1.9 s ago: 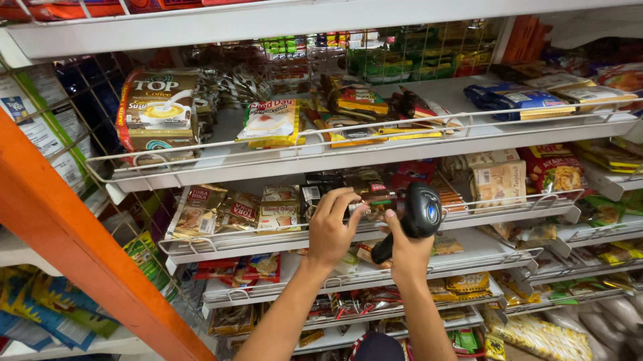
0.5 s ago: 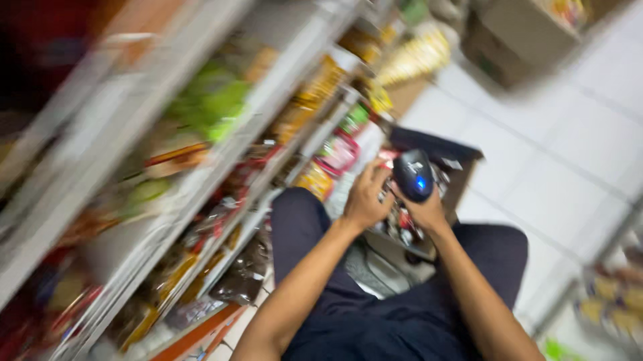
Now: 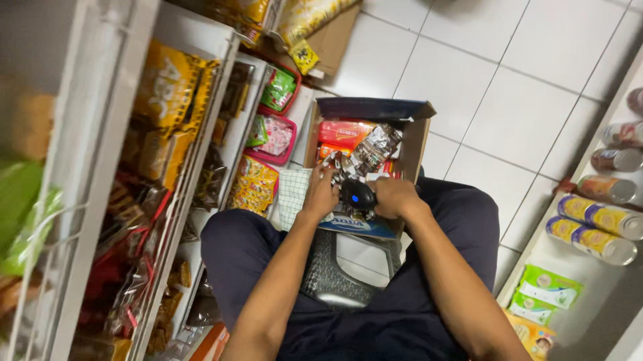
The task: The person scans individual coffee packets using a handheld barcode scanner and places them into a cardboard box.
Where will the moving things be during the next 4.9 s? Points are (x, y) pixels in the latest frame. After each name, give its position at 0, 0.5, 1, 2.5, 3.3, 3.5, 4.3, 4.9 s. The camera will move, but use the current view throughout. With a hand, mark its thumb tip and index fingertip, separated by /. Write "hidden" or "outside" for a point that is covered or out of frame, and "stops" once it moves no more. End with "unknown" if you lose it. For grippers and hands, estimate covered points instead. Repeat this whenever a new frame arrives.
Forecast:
black handheld barcode scanner: (358, 196) (357, 182) (381, 144) (378, 140) (361, 149) (364, 147) (388, 128) (392, 129)
strip of gold-brown TOP coffee sachets: (364, 160) (364, 160) (349, 146) (346, 156) (325, 180) (320, 165) (335, 159) (343, 144)
left hand: (338, 187)/(335, 167) (325, 189)/(331, 175) (341, 165)/(338, 159) (349, 188)/(322, 164) (290, 160)/(318, 148) (275, 154)/(311, 142) (329, 176)/(332, 169) (352, 195)/(341, 163)
right hand: (380, 210)/(372, 191) (375, 200)/(377, 180) (373, 159)/(386, 150) (361, 166)/(369, 157) (349, 171)/(346, 156) (353, 168)/(351, 147) (366, 147)/(369, 142) (372, 147)/(378, 138)

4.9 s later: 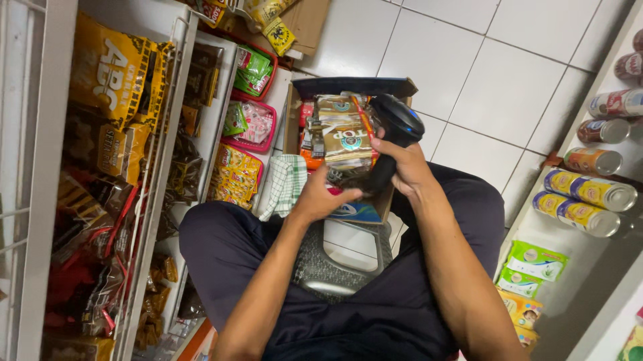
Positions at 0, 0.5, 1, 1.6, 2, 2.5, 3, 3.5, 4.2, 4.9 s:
black handheld barcode scanner: (396, 124) (408, 120) (372, 140) (397, 188) (430, 235) (384, 251) (380, 240) (382, 247) (349, 273) (378, 235)
strip of gold-brown TOP coffee sachets: (345, 140) (345, 162) (328, 159) (342, 216) (334, 255) (334, 244) (330, 232) (334, 219) (332, 206) (330, 227)
left hand: (355, 193)/(343, 159) (336, 173)/(343, 160) (309, 156)/(318, 143) (338, 237)/(337, 221) (321, 261)/(304, 224) (319, 262)/(343, 256) (328, 244)/(333, 235) (326, 230)/(333, 217) (290, 225)/(322, 210) (314, 233)/(322, 223)
right hand: (376, 144)/(381, 134) (392, 128)/(385, 127) (353, 165)/(354, 162) (378, 198)/(381, 192) (403, 247)/(408, 237) (358, 265)/(363, 254) (356, 254)/(364, 244) (360, 258)/(375, 246) (335, 297)/(343, 290) (354, 249)/(363, 246)

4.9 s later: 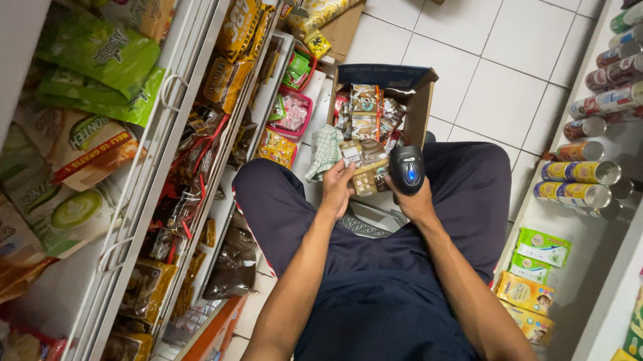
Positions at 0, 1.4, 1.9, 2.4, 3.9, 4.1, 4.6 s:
black handheld barcode scanner: (407, 169) (403, 163) (400, 164) (390, 170) (405, 163) (408, 163) (412, 169)
green and white checkered cloth: (325, 151) (325, 151) (329, 144) (349, 141) (328, 153) (317, 160) (317, 160)
left hand: (353, 166)/(359, 161) (351, 167)/(344, 154) (333, 158)/(313, 145) (346, 154)/(347, 151) (321, 151)/(304, 145) (361, 172)/(360, 156) (361, 179)/(358, 172)
right hand: (385, 180)/(392, 181) (384, 172)/(402, 159) (381, 178)/(386, 170) (375, 187)/(386, 173) (384, 175)/(392, 162) (388, 172)/(396, 161) (391, 179)/(390, 165)

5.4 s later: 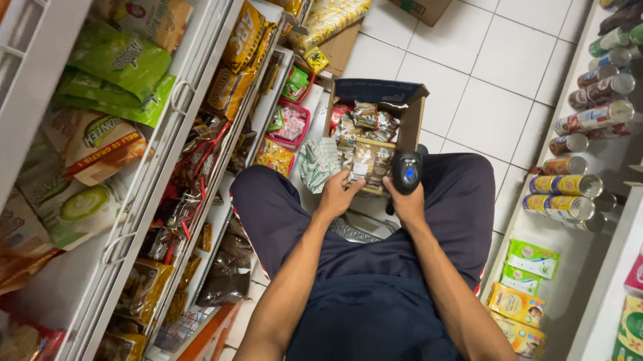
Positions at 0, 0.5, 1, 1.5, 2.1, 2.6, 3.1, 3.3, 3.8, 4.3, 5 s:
black handheld barcode scanner: (406, 171) (373, 192) (387, 186) (403, 174) (409, 209) (390, 226) (438, 195) (428, 184) (427, 172) (424, 173) (429, 155)
strip of gold-brown TOP coffee sachets: (370, 162) (354, 148) (351, 147) (364, 180) (364, 171) (370, 160) (370, 166) (369, 169) (372, 176) (371, 173) (365, 149)
left hand: (363, 182)/(356, 180) (352, 176)/(348, 165) (353, 173)/(350, 165) (358, 181)/(361, 170) (350, 177)/(355, 167) (361, 166)/(361, 154) (355, 170)/(356, 159) (357, 173)/(354, 158) (365, 198)/(360, 170) (362, 176)/(354, 165) (369, 182)/(363, 164)
right hand: (384, 180)/(390, 176) (358, 207)/(364, 212) (370, 197)/(379, 192) (381, 184)/(386, 179) (390, 230)/(400, 227) (376, 248)/(386, 236) (405, 205)/(414, 190) (397, 198)/(407, 184) (396, 188)/(402, 177) (395, 186)/(403, 174) (399, 166)/(405, 161)

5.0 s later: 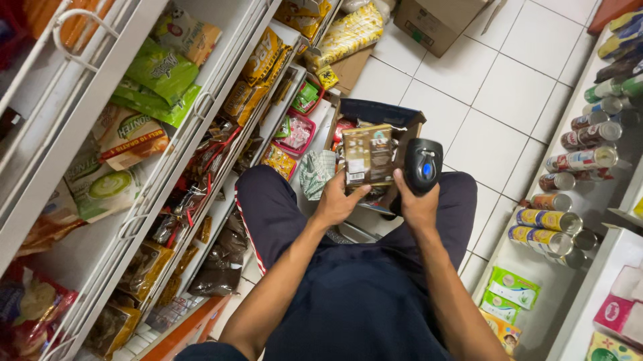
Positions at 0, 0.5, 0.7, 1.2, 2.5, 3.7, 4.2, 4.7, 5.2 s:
black handheld barcode scanner: (422, 166) (363, 204) (367, 203) (403, 181) (367, 214) (410, 181) (408, 181) (405, 171) (407, 171)
strip of gold-brown TOP coffee sachets: (368, 156) (355, 150) (354, 150) (357, 177) (353, 163) (363, 178) (363, 173) (364, 165) (365, 163)
left hand: (368, 186)/(364, 170) (357, 180)/(354, 166) (356, 181)/(352, 166) (354, 176)/(354, 170) (353, 169)/(350, 158) (357, 193)/(350, 169) (354, 166)/(353, 168) (360, 180)/(353, 162) (371, 193)/(353, 160)
right hand: (396, 173)/(402, 170) (347, 222)/(355, 221) (351, 222)/(359, 221) (376, 198)/(384, 188) (353, 232)/(362, 218) (384, 192)/(390, 183) (378, 192)/(388, 177) (380, 183)/(389, 184) (381, 184)/(387, 179)

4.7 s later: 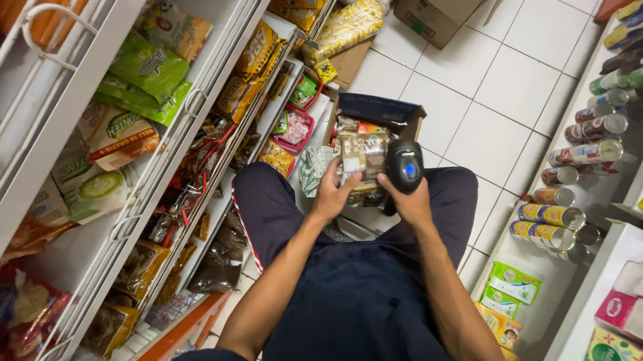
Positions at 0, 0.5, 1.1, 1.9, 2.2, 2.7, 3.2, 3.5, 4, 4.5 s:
black handheld barcode scanner: (405, 166) (406, 167) (389, 187) (376, 205) (374, 215) (378, 217) (403, 192) (411, 174) (409, 170) (414, 162)
strip of gold-brown TOP coffee sachets: (363, 160) (364, 158) (350, 155) (349, 146) (345, 138) (346, 138) (347, 149) (358, 162) (363, 167) (360, 162)
left hand: (358, 176)/(351, 157) (370, 189)/(352, 155) (362, 185)/(343, 150) (358, 177)/(339, 144) (346, 151)/(335, 126) (343, 140)/(334, 119) (337, 144)/(338, 132) (338, 145)/(337, 137) (364, 173)/(357, 157) (348, 163)/(344, 158)
right hand: (379, 179)/(388, 180) (380, 180)/(386, 175) (367, 205)/(373, 208) (356, 224)/(366, 226) (361, 236)/(372, 230) (363, 237)/(376, 229) (378, 202)/(397, 192) (382, 180)/(392, 182) (380, 174)/(390, 171) (386, 171)/(391, 155)

